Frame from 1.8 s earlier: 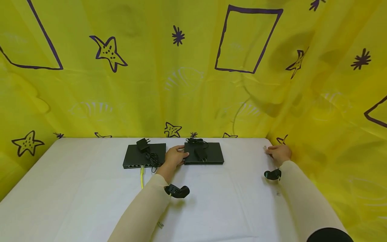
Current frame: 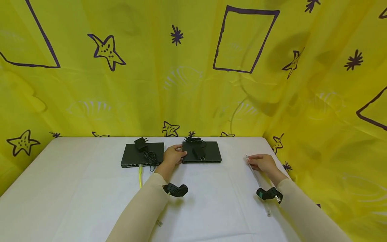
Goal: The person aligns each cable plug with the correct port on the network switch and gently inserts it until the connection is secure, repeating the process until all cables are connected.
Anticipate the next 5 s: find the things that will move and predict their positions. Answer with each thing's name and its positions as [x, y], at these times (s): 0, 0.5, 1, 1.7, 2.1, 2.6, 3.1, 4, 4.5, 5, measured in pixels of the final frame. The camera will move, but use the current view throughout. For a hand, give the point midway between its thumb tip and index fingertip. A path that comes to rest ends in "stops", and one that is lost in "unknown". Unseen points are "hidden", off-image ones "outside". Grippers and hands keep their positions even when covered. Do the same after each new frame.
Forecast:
gray ethernet cable: [259, 185] [255, 190] [252, 196] [249, 199] [247, 198] [245, 199] [245, 200] [241, 201] [237, 198] [235, 197]
right hand: [251, 161] [247, 167] [241, 172] [235, 175] [235, 173] [232, 175] [231, 175] [227, 173] [226, 170] [224, 169]

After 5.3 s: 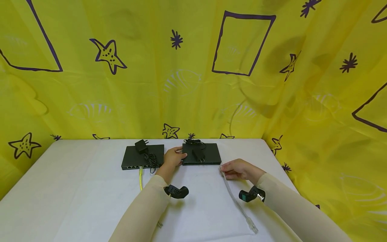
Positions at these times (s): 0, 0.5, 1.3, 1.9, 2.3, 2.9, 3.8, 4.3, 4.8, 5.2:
gray ethernet cable: [233, 198] [231, 197] [229, 195] [229, 195] [228, 195] [225, 196] stops

